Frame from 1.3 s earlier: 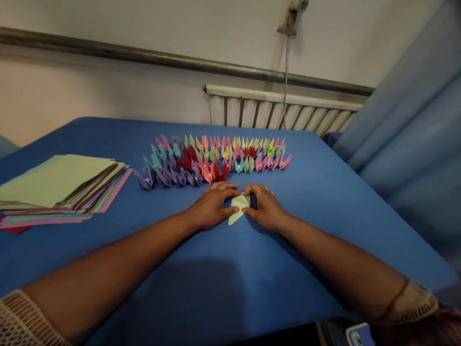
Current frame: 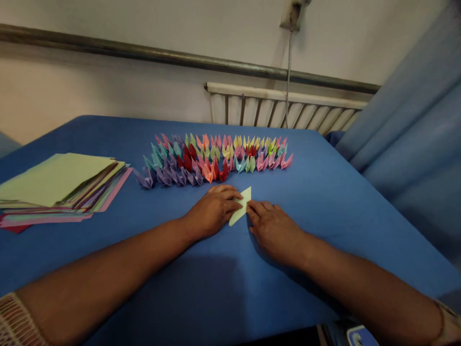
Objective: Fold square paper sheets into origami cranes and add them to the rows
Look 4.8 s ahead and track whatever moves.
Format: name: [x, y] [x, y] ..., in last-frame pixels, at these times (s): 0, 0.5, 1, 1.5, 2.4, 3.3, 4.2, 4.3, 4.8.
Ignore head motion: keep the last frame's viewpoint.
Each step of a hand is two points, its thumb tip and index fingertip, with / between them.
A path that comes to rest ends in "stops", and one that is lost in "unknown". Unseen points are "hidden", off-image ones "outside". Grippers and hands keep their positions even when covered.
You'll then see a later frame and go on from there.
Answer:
light green folded origami paper: [241, 206] [242, 205] [240, 206] [241, 205] [239, 204] [250, 194] [249, 198] stops
left hand: [239, 210]/[245, 211] [235, 220]/[244, 207] [229, 221]/[241, 208] [240, 205]/[236, 195] [240, 206]/[234, 201] [245, 193]/[243, 191] [248, 199]/[244, 193] [250, 204]/[247, 193] [255, 211]/[252, 196]
right hand: [251, 226]/[242, 210] [247, 227]/[241, 206] [248, 228]/[242, 209] [246, 223]/[246, 213] [246, 206]/[249, 193] [255, 186]/[253, 198] [248, 193]/[255, 200] [251, 189]/[255, 200] [253, 188]/[256, 202]

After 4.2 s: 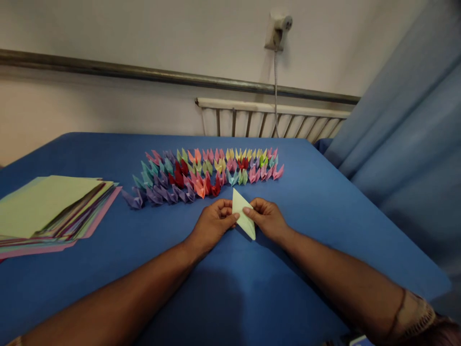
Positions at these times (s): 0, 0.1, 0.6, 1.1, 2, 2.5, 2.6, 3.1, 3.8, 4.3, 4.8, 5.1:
left hand: [243, 215]/[239, 208] [245, 221]/[242, 208] [250, 228]/[247, 211] [250, 221]/[247, 213] [238, 206]/[238, 214] [245, 216]/[243, 211] [244, 214]/[243, 210] [242, 216]/[243, 209] [235, 207]/[236, 204] [234, 206]/[236, 203] [232, 205]/[235, 202] [235, 207]/[238, 206]
right hand: [242, 209]/[249, 215] [245, 205]/[250, 215] [247, 204]/[251, 217] [247, 203]/[250, 217] [248, 205]/[246, 213] [250, 201]/[249, 213] [249, 201]/[250, 214] [250, 200]/[259, 216] [255, 207]/[249, 202] [255, 208]/[249, 202] [250, 220]/[244, 199] [249, 216]/[248, 195]

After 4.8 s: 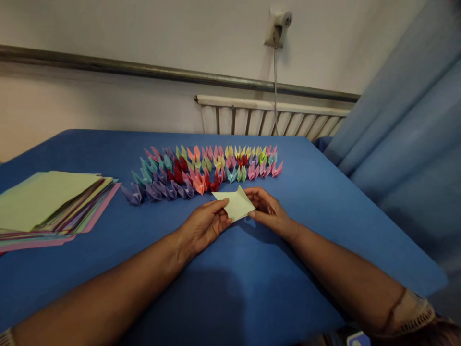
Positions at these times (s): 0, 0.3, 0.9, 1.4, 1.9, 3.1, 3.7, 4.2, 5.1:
light green folded origami paper: [237, 205] [238, 205] [238, 206] [244, 214] [241, 215] [246, 208] [241, 215] [241, 226] [236, 217]
left hand: [230, 202]/[233, 198] [234, 204]/[237, 202] [236, 203]/[237, 206] [236, 202]/[248, 219] [240, 207]/[245, 216] [237, 202]/[244, 209] [245, 212]/[242, 213] [248, 226]/[246, 221] [231, 220]/[242, 219]
right hand: [248, 216]/[243, 196] [247, 212]/[246, 191] [251, 210]/[247, 187] [246, 207]/[246, 206] [252, 196]/[248, 206] [250, 196]/[253, 204] [243, 206]/[252, 214] [245, 202]/[249, 207] [252, 210]/[254, 205]

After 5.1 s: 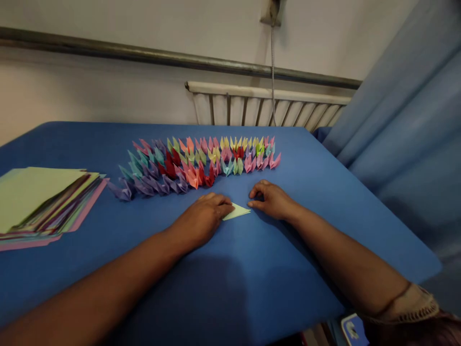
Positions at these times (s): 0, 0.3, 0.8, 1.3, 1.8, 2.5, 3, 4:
left hand: [227, 215]/[238, 213] [229, 216]/[239, 213] [230, 216]/[240, 213] [230, 216]/[239, 213] [226, 219]/[235, 214] [222, 222]/[227, 218] [224, 216]/[226, 217] [215, 221]/[227, 219]
right hand: [249, 204]/[251, 198] [248, 212]/[248, 194] [244, 211]/[245, 186] [246, 202]/[251, 182] [248, 210]/[250, 182] [232, 222]/[233, 216] [230, 222]/[232, 219] [235, 224]/[230, 220]

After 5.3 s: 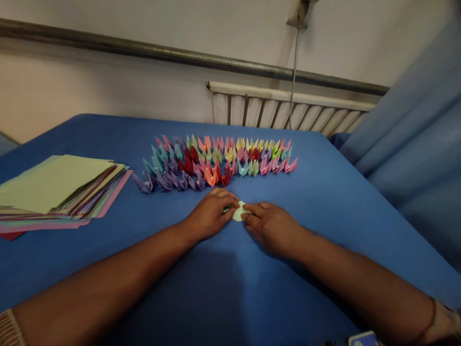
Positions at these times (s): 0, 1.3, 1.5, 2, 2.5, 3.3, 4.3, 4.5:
left hand: [237, 210]/[242, 210] [238, 217]/[245, 215] [240, 217]/[243, 215] [239, 218]/[242, 213] [236, 207]/[240, 207] [236, 208]/[238, 205] [231, 218]/[233, 218] [233, 219]/[236, 213]
right hand: [248, 226]/[241, 221] [247, 215]/[246, 216] [245, 218]/[246, 216] [249, 217]/[247, 217] [249, 207]/[250, 210] [244, 209]/[246, 206] [241, 218]/[241, 217] [241, 219]/[243, 218]

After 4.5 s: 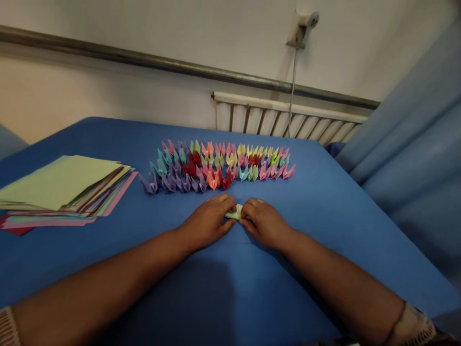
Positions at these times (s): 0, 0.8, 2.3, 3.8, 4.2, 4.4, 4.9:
left hand: [233, 221]/[236, 215] [235, 215]/[231, 218] [237, 210]/[238, 203] [238, 219]/[241, 220] unknown
right hand: [241, 221]/[242, 221] [245, 214]/[247, 217] [243, 216]/[243, 209] [244, 215]/[241, 212] stops

